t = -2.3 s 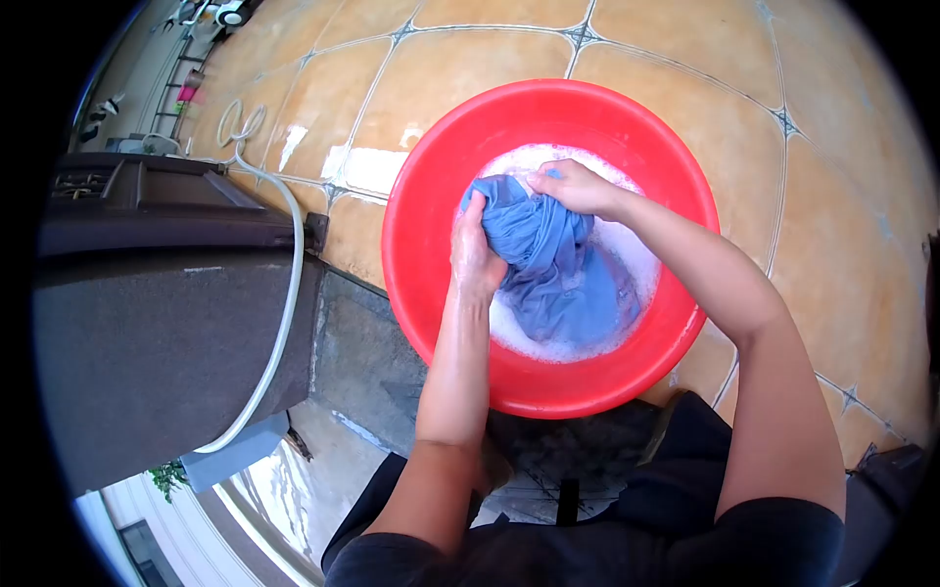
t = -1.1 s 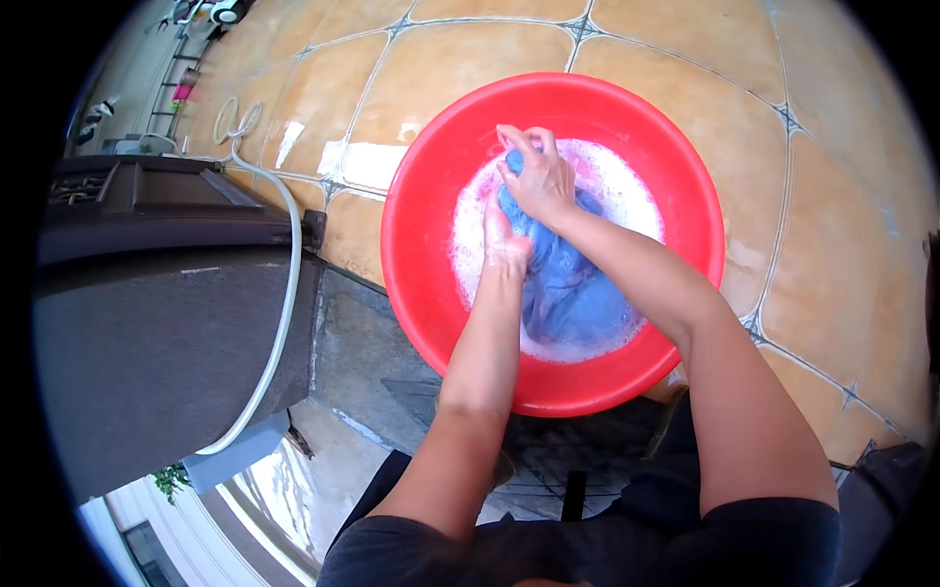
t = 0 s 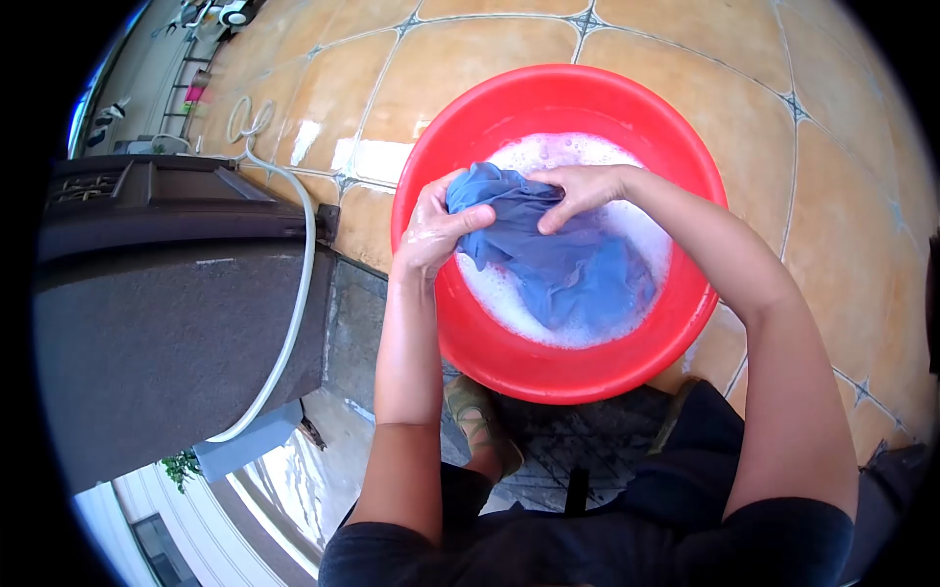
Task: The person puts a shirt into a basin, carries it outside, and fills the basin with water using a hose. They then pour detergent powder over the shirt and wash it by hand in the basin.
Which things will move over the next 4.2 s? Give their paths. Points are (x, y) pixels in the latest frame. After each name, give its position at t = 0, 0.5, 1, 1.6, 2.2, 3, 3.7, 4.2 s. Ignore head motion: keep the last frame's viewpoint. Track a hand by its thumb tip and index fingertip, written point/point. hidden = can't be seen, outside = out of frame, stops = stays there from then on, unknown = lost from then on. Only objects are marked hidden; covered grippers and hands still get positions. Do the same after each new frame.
blue shirt: (555, 252) (568, 238) (556, 249) (583, 255) (569, 253) (538, 227) (547, 265) (580, 254)
left hand: (494, 210)/(496, 180) (498, 178)/(478, 172) (437, 187)/(462, 178) (495, 170)/(523, 158) (487, 172)/(519, 175) (426, 195)/(448, 199) (453, 173)/(491, 171) (483, 169)/(507, 166)
right hand: (540, 229)/(517, 191) (575, 170)/(586, 130) (558, 215)/(554, 177) (487, 209)/(493, 198) (522, 130)/(535, 148) (606, 142)/(591, 134) (509, 216)/(514, 214) (483, 229)/(489, 206)

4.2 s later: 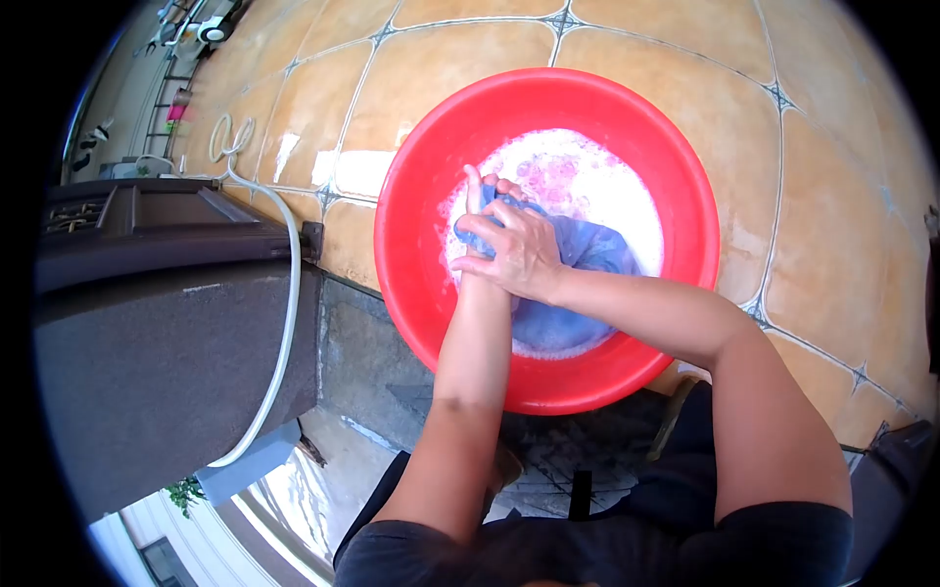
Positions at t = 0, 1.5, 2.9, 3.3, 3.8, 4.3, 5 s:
blue shirt: (566, 264) (554, 278) (570, 282) (587, 283) (589, 292) (561, 252) (518, 272)
left hand: (463, 182)/(486, 178) (476, 165)/(514, 169) (458, 200)/(464, 192) (449, 221)/(419, 155) (463, 245)/(426, 229) (520, 204)/(512, 168) (440, 177)/(470, 169)
right hand: (465, 246)/(470, 222) (490, 239)/(501, 221) (529, 222)/(517, 183) (532, 186)/(520, 165) (603, 274)/(574, 237) (560, 200)/(555, 155) (486, 224)/(484, 205)

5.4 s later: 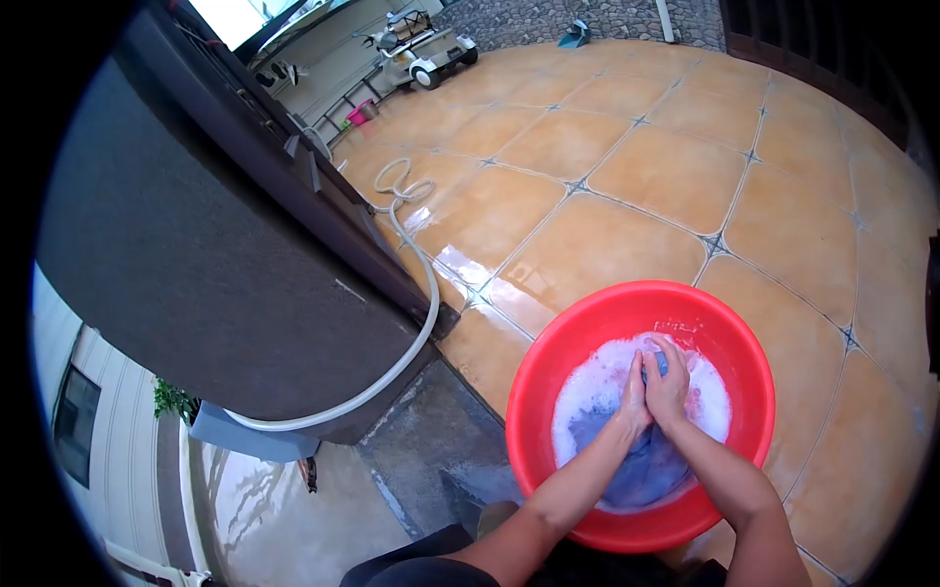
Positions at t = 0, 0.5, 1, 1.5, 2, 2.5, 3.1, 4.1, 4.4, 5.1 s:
blue shirt: (642, 452) (641, 452) (640, 406) (636, 425) (634, 424) (647, 445) (652, 436) (637, 427) (627, 426) (659, 444)
left hand: (645, 350)/(671, 354) (641, 354)/(657, 355) (615, 331)/(627, 324) (606, 397)/(612, 365) (587, 349)/(614, 351) (642, 350)/(662, 355) (648, 412)/(643, 396) (606, 392)/(605, 360) (590, 375)/(589, 354) (642, 365)/(667, 370)
right hand: (657, 345)/(667, 337) (638, 349)/(641, 363) (650, 431)/(648, 402) (658, 403)/(677, 374) (568, 429)/(585, 407) (650, 346)/(651, 356) (655, 344)/(652, 341) (662, 393)/(667, 376) (667, 378)/(677, 364) (647, 357)/(658, 344)

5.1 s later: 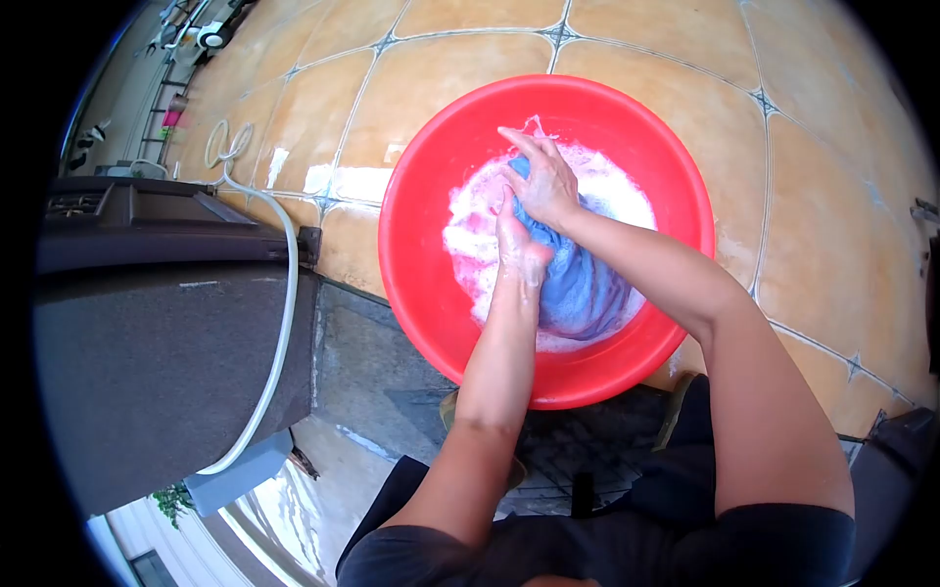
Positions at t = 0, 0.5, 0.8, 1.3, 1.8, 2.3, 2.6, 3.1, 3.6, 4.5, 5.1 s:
blue shirt: (570, 264) (570, 281) (549, 241) (550, 269) (569, 280) (583, 273) (564, 237) (550, 242) (546, 251) (575, 268) (528, 250)
left hand: (504, 181)/(539, 175) (507, 183)/(528, 185) (474, 186)/(459, 197) (480, 200)/(455, 205) (479, 200)/(503, 188) (513, 161)/(544, 158) (485, 167)/(513, 181) (492, 190)/(498, 180) (476, 203)/(484, 210) (515, 167)/(535, 156) (376, 202)/(401, 175)
right hand: (503, 169)/(511, 149) (489, 190)/(502, 196) (561, 151)/(573, 132) (541, 236)/(520, 217) (487, 216)/(499, 194) (513, 146)/(525, 165) (551, 121)/(563, 133) (566, 156)/(539, 140) (554, 186)/(561, 166) (513, 170)/(518, 178) (566, 278)/(546, 259)

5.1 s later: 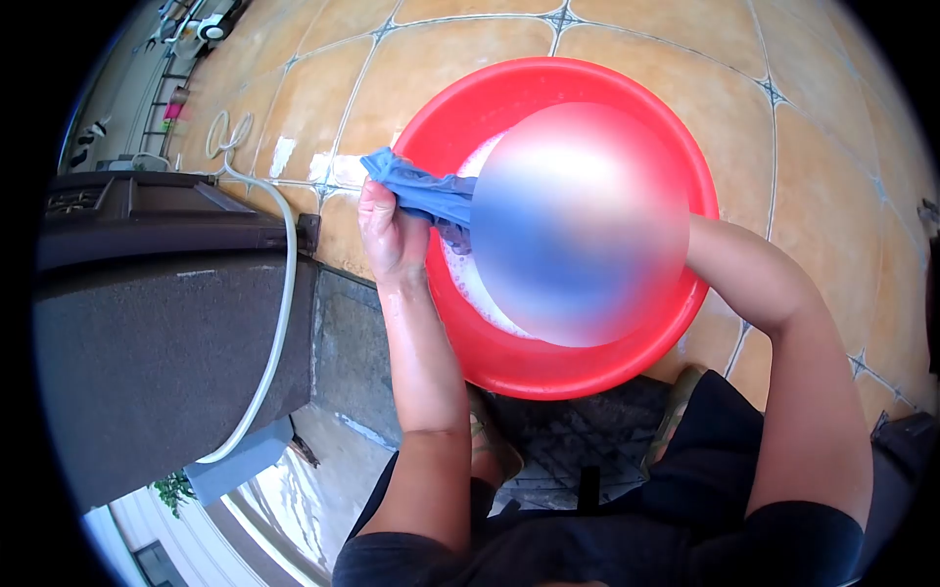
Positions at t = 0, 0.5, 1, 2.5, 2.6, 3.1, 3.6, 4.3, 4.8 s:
blue shirt: (521, 235) (506, 237) (508, 205) (506, 195) (524, 195) (458, 131) (549, 230) (533, 221) (574, 211)
left hand: (362, 186)/(388, 158) (334, 209)/(359, 178) (345, 183)/(363, 172) (472, 117)/(470, 89) (481, 159)/(491, 125) (210, 94)/(254, 75) (519, 177)/(489, 152) (440, 163)/(467, 162) (493, 138)/(527, 131)
right hand: (563, 264)/(543, 245) (589, 160)/(598, 151) (586, 138)/(597, 147) (546, 191)/(523, 165) (587, 198)/(565, 167) outside/(562, 11) (554, 170)/(572, 133) (521, 159)/(528, 149) (494, 139)/(505, 148)

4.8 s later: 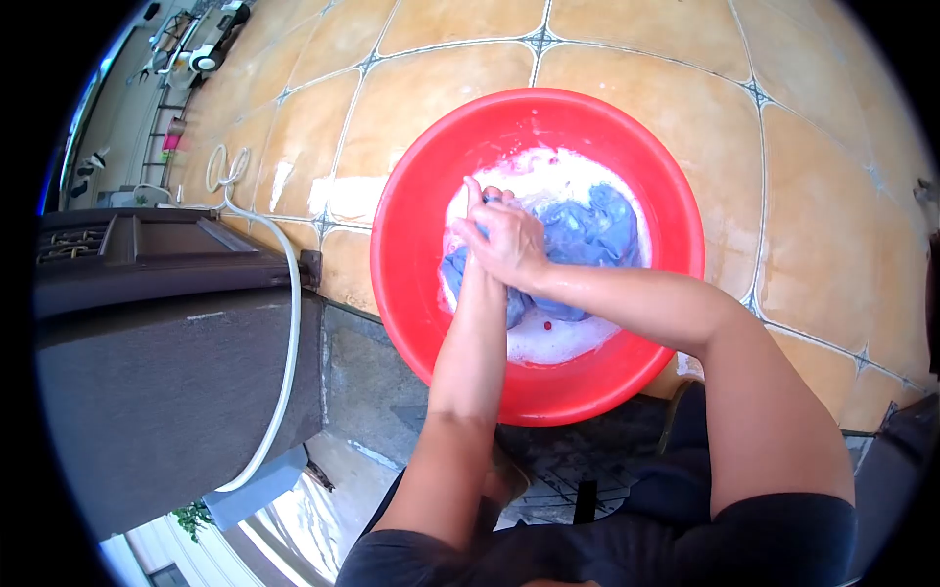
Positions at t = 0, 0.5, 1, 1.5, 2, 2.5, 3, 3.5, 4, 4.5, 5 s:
blue shirt: (558, 247) (549, 255) (489, 248) (545, 249) (518, 259) (548, 249) (563, 246) (528, 248) (505, 254) (550, 252) (563, 253)
left hand: (475, 179)/(507, 171) (482, 176)/(511, 176) (406, 211)/(403, 206) (468, 192)/(447, 205) (404, 221)/(435, 210) (477, 184)/(510, 178) (486, 190)/(499, 195) (477, 217)/(439, 205) (400, 230)/(417, 212) (476, 184)/(508, 182) (474, 175)/(497, 181)
right hand: (475, 184)/(487, 190) (497, 127)/(507, 152) (585, 261)/(569, 235) (539, 189)/(544, 148) (535, 205)/(536, 188) (510, 179)/(529, 142) (493, 215)/(507, 196) (513, 211)/(515, 163) (518, 199)/(526, 162) (479, 181)/(505, 159) (473, 210)/(485, 222)

